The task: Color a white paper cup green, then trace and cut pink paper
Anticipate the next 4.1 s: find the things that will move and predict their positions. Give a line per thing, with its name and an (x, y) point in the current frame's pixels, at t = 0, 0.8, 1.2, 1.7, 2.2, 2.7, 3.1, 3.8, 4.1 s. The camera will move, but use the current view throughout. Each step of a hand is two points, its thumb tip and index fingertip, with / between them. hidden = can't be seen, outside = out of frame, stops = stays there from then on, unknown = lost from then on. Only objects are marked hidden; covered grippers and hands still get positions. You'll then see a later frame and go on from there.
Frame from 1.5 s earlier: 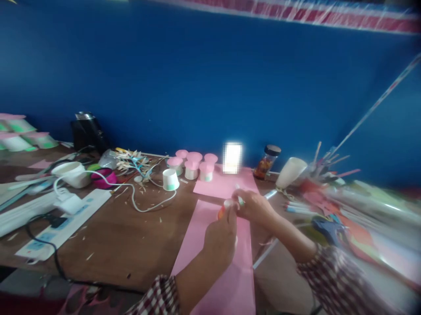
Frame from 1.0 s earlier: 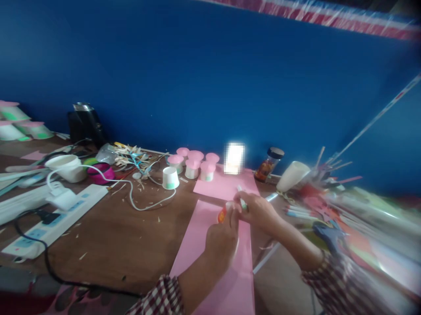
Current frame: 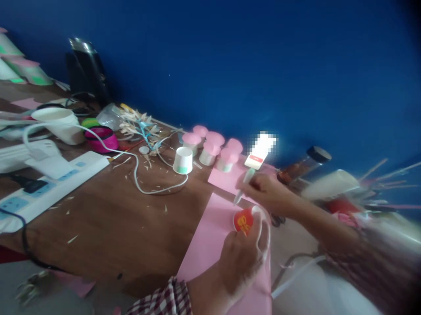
red paper cup: (247, 221) (247, 224) (248, 222) (247, 233) (246, 234) (245, 233) (248, 229) (247, 227) (247, 226)
white marker with green end: (244, 186) (231, 203) (239, 195) (229, 211) (227, 213) (227, 212) (226, 210) (224, 207) (224, 205)
left hand: (252, 238)/(265, 219) (261, 244)/(267, 221) (262, 246)/(271, 224) (259, 252)/(271, 232) (262, 251)/(271, 228) (263, 251)/(271, 227) (261, 248)/(267, 224) (259, 247)/(271, 223) (259, 244)/(272, 222)
right hand: (239, 183)/(246, 194) (228, 205)/(233, 208) (230, 197)/(232, 201) (227, 213)/(238, 218) (226, 216)/(238, 220) (227, 215)/(237, 218) (226, 213)/(237, 215) (225, 212)/(234, 214) (223, 208)/(231, 211)

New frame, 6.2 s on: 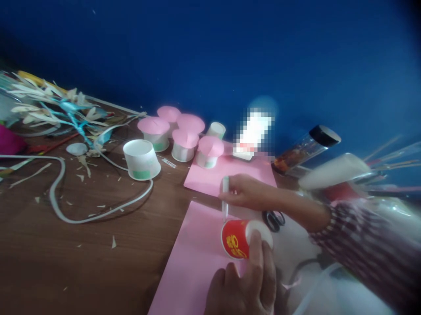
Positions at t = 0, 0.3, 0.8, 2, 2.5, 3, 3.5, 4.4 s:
red paper cup: (244, 238) (244, 238) (243, 239) (245, 231) (255, 234) (256, 245) (188, 204) (151, 217)
white marker with green end: (226, 195) (230, 195) (237, 194) outside outside outside outside outside
left hand: (240, 267)/(260, 245) (244, 267)/(259, 245) (247, 265)/(260, 246) (263, 280)/(268, 239) (281, 280)/(273, 257) (281, 260)/(270, 250) (185, 224)/(186, 214) outside/(171, 297)
right hand: (222, 195)/(232, 199) (225, 194)/(236, 200) (232, 190)/(241, 198) outside/(328, 285) outside/(327, 300) outside/(322, 302) outside/(315, 302) outside/(330, 298)

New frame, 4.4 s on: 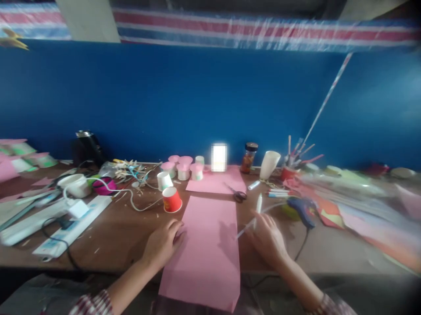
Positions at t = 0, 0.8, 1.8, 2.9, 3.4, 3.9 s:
white marker with green end: (258, 208) (253, 186) (249, 193) stops
pink paper sheet: (206, 246) (206, 246) (206, 246) (205, 250) (206, 252) (195, 249)
black-handled scissors: (237, 193) (237, 193) (237, 193) (237, 193) (234, 194) (237, 207)
left hand: (183, 231)/(183, 227) (185, 236)/(187, 233) (182, 236)/(186, 233) (179, 240)/(183, 233) (178, 254)/(177, 240) (169, 241)/(175, 233)
right hand: (250, 227)/(250, 211) (254, 191)/(256, 187) (247, 193)/(249, 191) (233, 212)/(232, 211) (235, 198)/(237, 194) (239, 219)/(232, 206)

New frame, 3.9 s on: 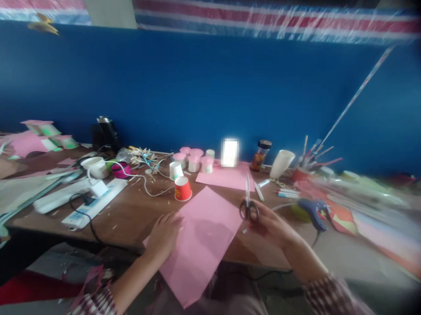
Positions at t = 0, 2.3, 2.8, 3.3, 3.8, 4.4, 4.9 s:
pink paper sheet: (200, 238) (186, 227) (190, 229) stops
black-handled scissors: (248, 201) (228, 288) (231, 276) (230, 269) stops
left hand: (180, 226)/(185, 220) (203, 248)/(208, 246) (205, 255)/(209, 255) (206, 261)/(212, 259) (207, 262)/(212, 260) (208, 262)/(212, 259) (207, 260)/(213, 256)
right hand: (251, 213)/(243, 200) (229, 309)/(220, 299) (229, 285)/(225, 291) (228, 274)/(225, 283) (227, 274)/(225, 281) (225, 278)/(226, 283) (226, 274)/(232, 288)

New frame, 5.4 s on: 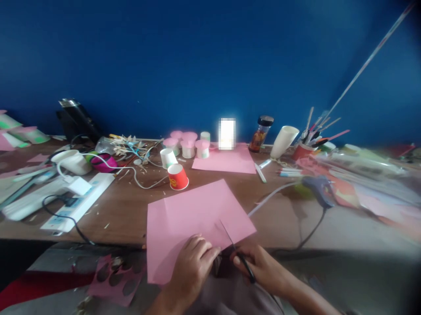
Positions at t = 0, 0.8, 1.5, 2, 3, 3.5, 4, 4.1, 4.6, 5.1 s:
pink paper sheet: (195, 225) (196, 225) (198, 224) (197, 224) (196, 226) (199, 224) (198, 226) (198, 225) (203, 225) (204, 227)
black-handled scissors: (237, 251) (237, 249) (239, 249) (237, 246) (237, 247) (238, 244) stops
left hand: (216, 255)/(220, 251) (220, 256)/(222, 251) (221, 255)/(225, 253) (221, 254)/(225, 250) (218, 256)/(223, 250) (219, 255)/(225, 250) (220, 252)/(224, 251) (218, 254)/(225, 253) (201, 206)/(200, 191) (206, 203)/(203, 189)
right hand: (231, 257)/(236, 271) (233, 257)/(242, 272) (234, 253)/(242, 268) (232, 252)/(241, 263) (232, 252)/(242, 266) (233, 250)/(242, 265) (234, 247)/(244, 261) (234, 247)/(244, 260) (238, 250)/(241, 258) (241, 255)/(245, 257)

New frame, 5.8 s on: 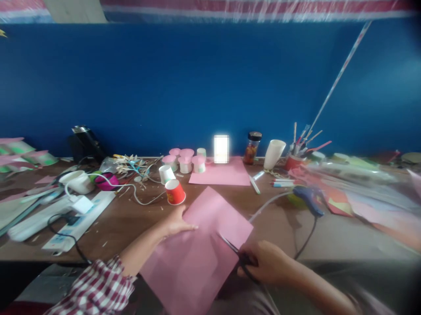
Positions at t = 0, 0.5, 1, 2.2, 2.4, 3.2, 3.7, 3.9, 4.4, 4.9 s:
pink paper sheet: (199, 248) (210, 240) (210, 246) (211, 239) (212, 238) (214, 244) (218, 238) (220, 236) stops
black-handled scissors: (238, 251) (240, 245) (241, 242) (235, 231) stops
left hand: (199, 226)/(194, 209) (195, 238)/(195, 231) (193, 238)/(195, 230) (196, 230)/(199, 227) (197, 229)/(201, 228) (204, 232)/(206, 227) (207, 229)/(209, 227) (208, 231)/(211, 229) (209, 233)/(212, 230) (209, 232)/(211, 233)
right hand: (242, 270)/(245, 266) (251, 259)/(240, 251) (253, 248)/(248, 250) (249, 240)/(248, 242) (248, 238)/(246, 240) (247, 238)/(244, 241) (245, 238)/(244, 241) (246, 239)/(246, 241) (248, 241)/(247, 241) (248, 240)/(242, 241)

